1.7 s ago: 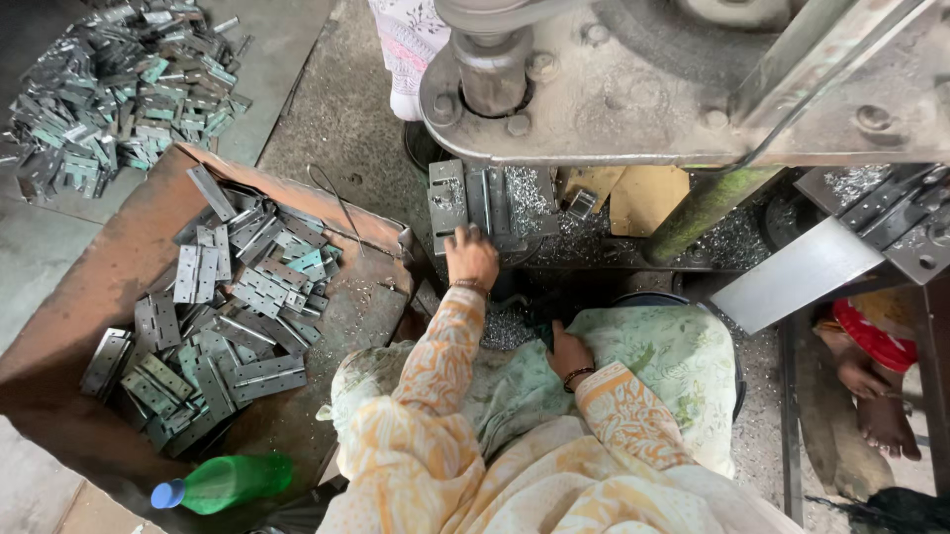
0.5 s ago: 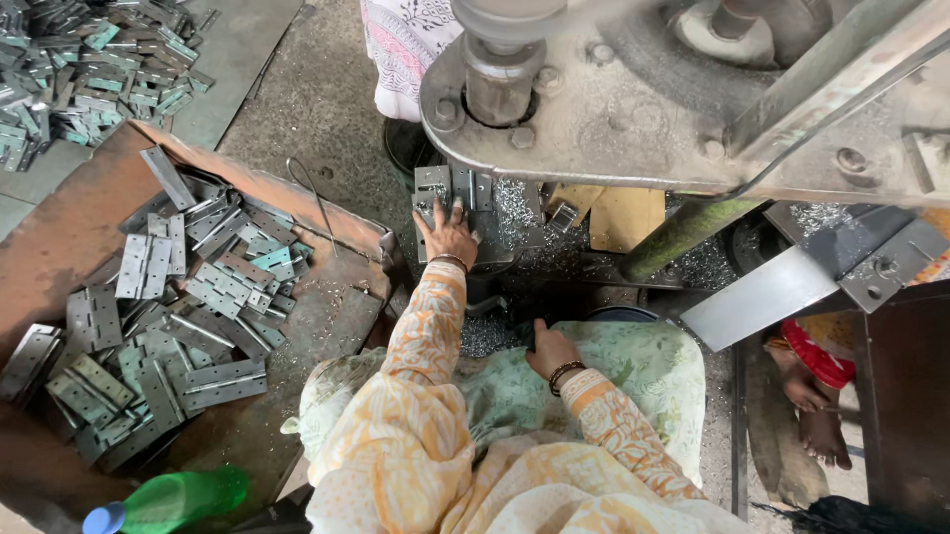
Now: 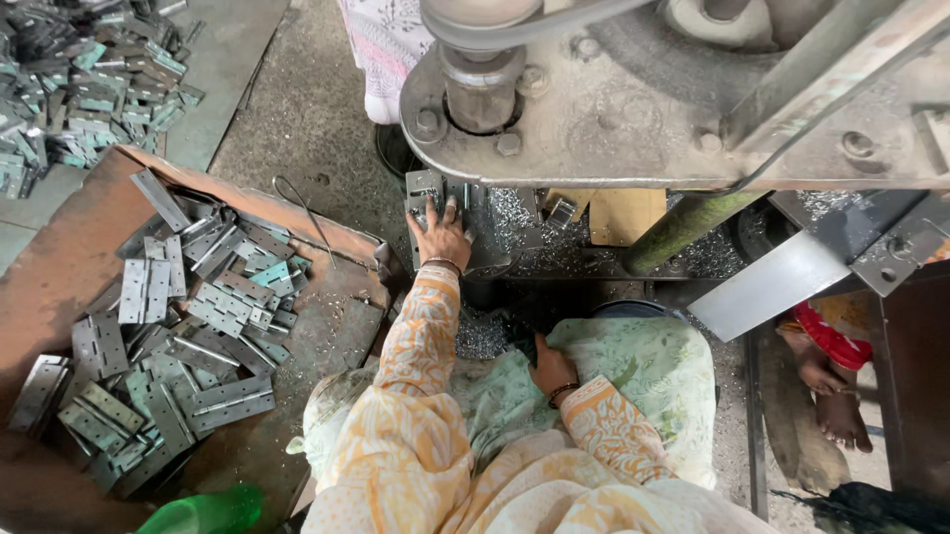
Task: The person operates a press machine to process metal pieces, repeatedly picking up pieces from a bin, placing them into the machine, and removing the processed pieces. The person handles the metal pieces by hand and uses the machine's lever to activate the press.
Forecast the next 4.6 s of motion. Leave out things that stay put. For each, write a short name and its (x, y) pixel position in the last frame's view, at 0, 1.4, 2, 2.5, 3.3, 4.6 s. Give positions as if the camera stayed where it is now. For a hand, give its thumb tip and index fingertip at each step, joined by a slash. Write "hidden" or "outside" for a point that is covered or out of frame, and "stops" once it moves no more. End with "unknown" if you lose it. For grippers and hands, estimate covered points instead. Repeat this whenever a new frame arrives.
steel butt hinge: (465, 197) (471, 248) (488, 244) (476, 244) (471, 229) (474, 213)
bent press lever with dark green grip: (521, 335) (524, 300) (522, 313) (523, 321) (525, 331) (527, 332)
left hand: (469, 233)/(457, 212) (463, 266)/(454, 264) (440, 262)/(428, 235) (478, 295)/(472, 276) (477, 281)/(464, 263) (476, 262)/(469, 244)
right hand: (532, 366)/(539, 336) (523, 323)/(542, 282) (526, 277)/(523, 262) (506, 298)/(495, 270) (535, 363)/(540, 330) (537, 364)/(545, 333)

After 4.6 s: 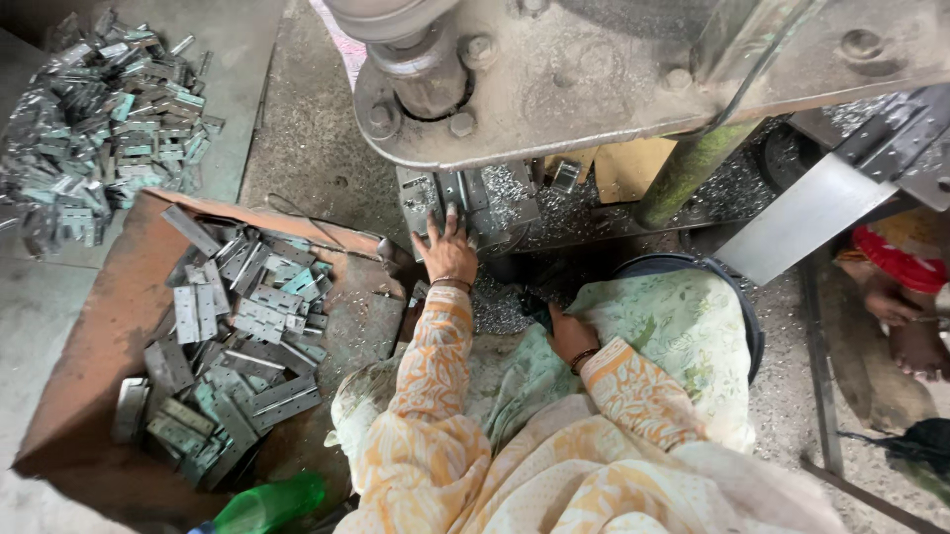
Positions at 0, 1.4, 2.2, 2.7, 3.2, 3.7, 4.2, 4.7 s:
steel butt hinge: hidden hidden hidden (262, 408) (254, 404) (274, 412) (368, 267) (475, 233)
left hand: (470, 243)/(462, 226) (461, 220)/(451, 193) (279, 388)/(268, 383) (296, 410)/(289, 397) (287, 399)/(289, 393) (323, 415)/(274, 410) (392, 285)/(348, 256) (482, 238)/(450, 211)

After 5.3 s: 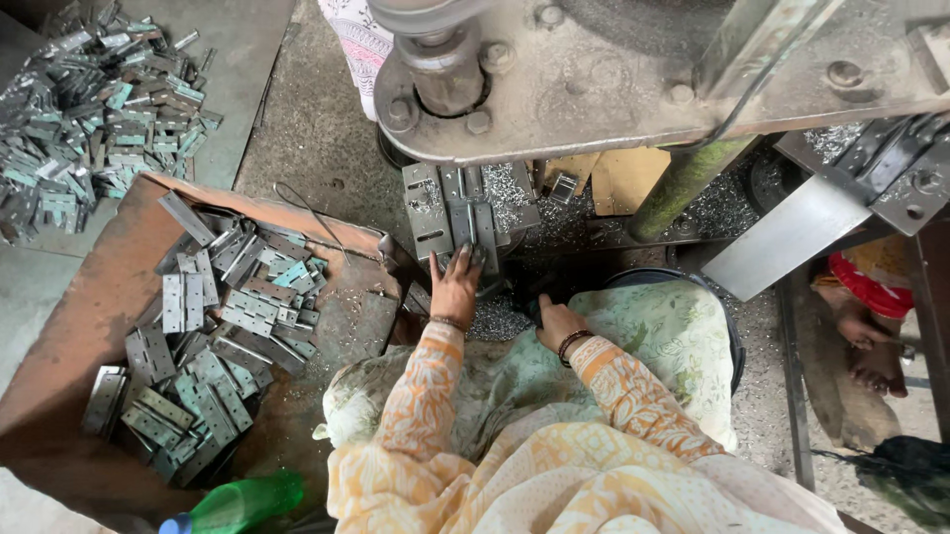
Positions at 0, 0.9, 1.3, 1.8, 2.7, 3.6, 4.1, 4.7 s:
steel butt hinge: (472, 237) (471, 216) (462, 203) (465, 201) (464, 191) (461, 182) (476, 232) (478, 240)
bent press lever with dark green grip: (531, 306) (535, 316) (529, 310) (534, 318) (534, 313) (534, 310) (535, 309) (527, 269)
left hand: (468, 278)/(480, 253) (479, 252)/(466, 239) (470, 237)/(461, 231) (474, 252)/(464, 239) (471, 235)/(462, 213) (464, 213)/(455, 191) (475, 277)/(471, 260) (444, 261)/(439, 251)
right hand: (540, 330)/(546, 302) (545, 341)/(549, 311) (542, 335)/(547, 311) (543, 342)/(548, 313) (544, 335)/(547, 309) (545, 337)/(549, 308) (546, 334)/(551, 310) (519, 276)/(526, 259)

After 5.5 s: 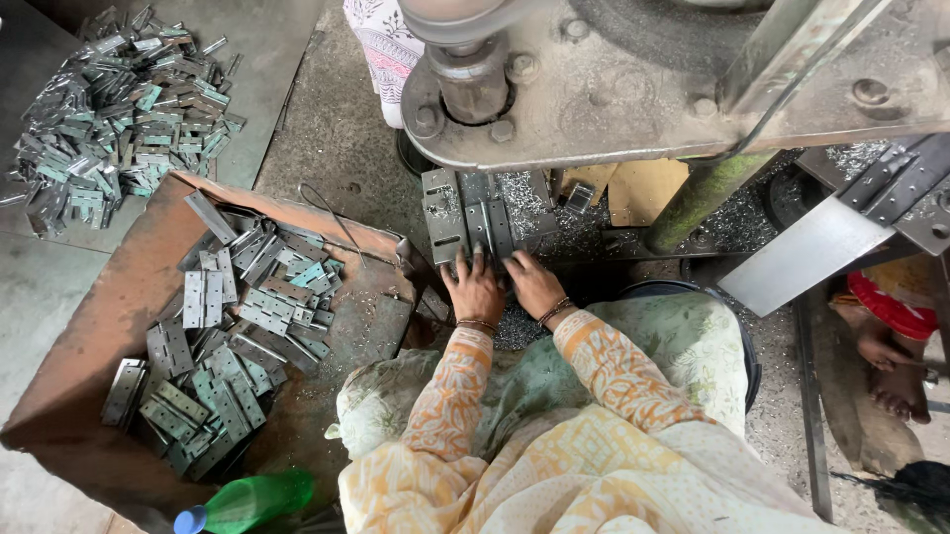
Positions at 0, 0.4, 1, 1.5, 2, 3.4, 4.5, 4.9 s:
steel butt hinge: (488, 231) (478, 229) (481, 218) (477, 207) (476, 196) hidden hidden hidden
steel butt hinge: hidden hidden hidden hidden hidden hidden (276, 382) (298, 392)
bent press lever with dark green grip: (536, 305) (536, 318) (541, 314) (541, 319) (540, 318) (546, 325) (536, 319) (531, 316)
left hand: (495, 276)/(486, 252) (485, 268)/(478, 249) (487, 259)/(477, 239) (488, 255)/(476, 236) (491, 239)/(477, 227) (398, 259)/(391, 239) (288, 374)/(261, 383) (305, 394)/(279, 389)
right hand: (515, 278)/(506, 257) (548, 348)/(551, 307) (552, 342)/(555, 307) (551, 346)/(556, 310) (549, 345)/(555, 309) (554, 348)/(556, 312) (549, 352)/(553, 315) (543, 345)/(548, 312)

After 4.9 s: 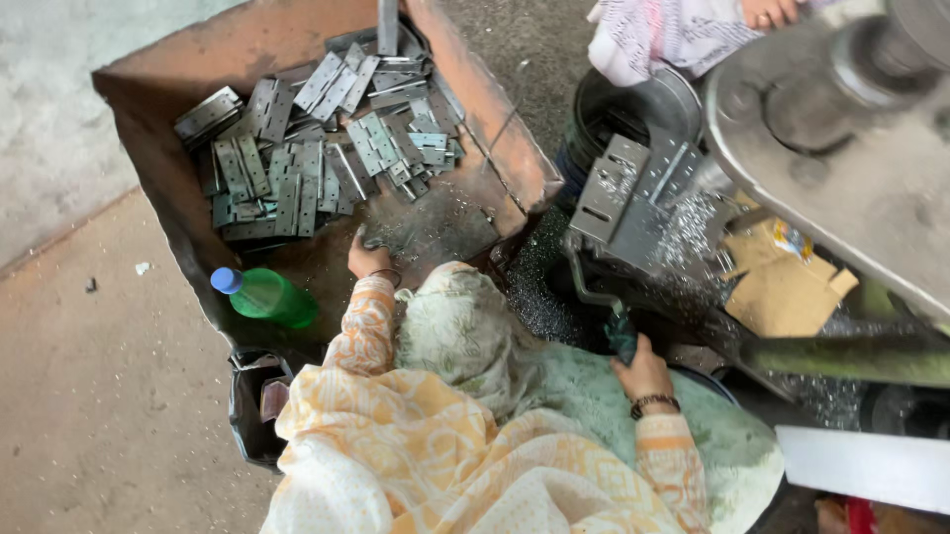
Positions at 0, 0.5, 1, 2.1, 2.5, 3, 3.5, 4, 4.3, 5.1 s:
steel butt hinge: (377, 239) (371, 249) (598, 232) (653, 220) (652, 219) (656, 215) (655, 208) (656, 204) (663, 197) (659, 189)
left hand: (382, 246)/(364, 225) (386, 244)/(363, 223) (553, 224)/(552, 188) (623, 258)/(634, 252) (623, 260)/(632, 253) (619, 262)/(635, 248) (637, 247)/(631, 235) (633, 248)/(630, 227) (632, 242)/(629, 231) (639, 224)/(643, 204)

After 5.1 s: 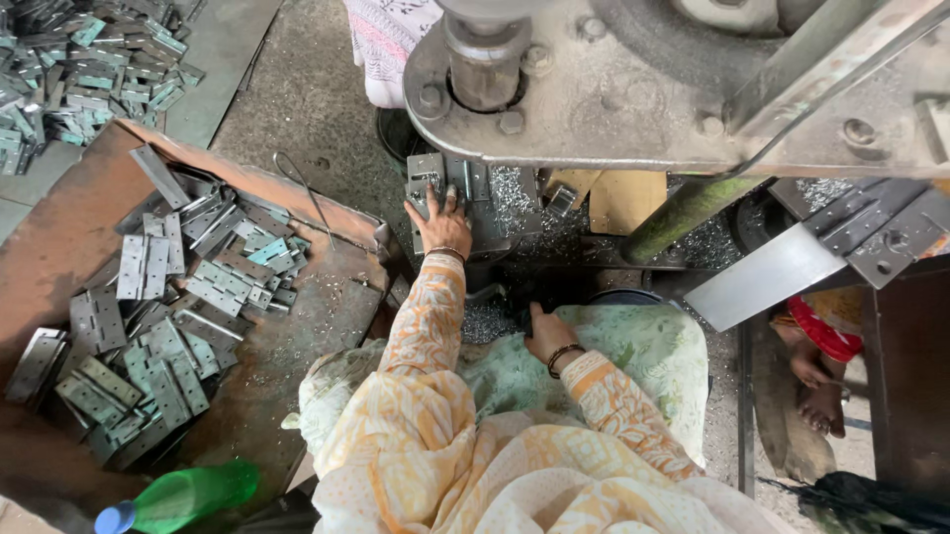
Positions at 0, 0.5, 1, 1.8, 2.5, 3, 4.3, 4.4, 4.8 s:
steel butt hinge: (466, 182) (467, 181) (476, 212) (463, 233) (475, 216) stops
bent press lever with dark green grip: (521, 313) (520, 321) (527, 307) (527, 272) (526, 298) (526, 315) (521, 316) (522, 323) (524, 315)
left hand: (468, 219)/(463, 200) (465, 212)/(459, 194) (476, 263)/(469, 250) (460, 247)/(460, 234) (479, 275)/(473, 249) (477, 251)/(473, 246) (477, 255)/(467, 252) (477, 252)/(467, 245) (478, 254)/(469, 252)
right hand: (532, 340)/(537, 314) (527, 347)/(535, 315) (538, 331)/(541, 307) (516, 282)/(526, 260) (498, 262)/(486, 245) (539, 340)/(542, 312) stops

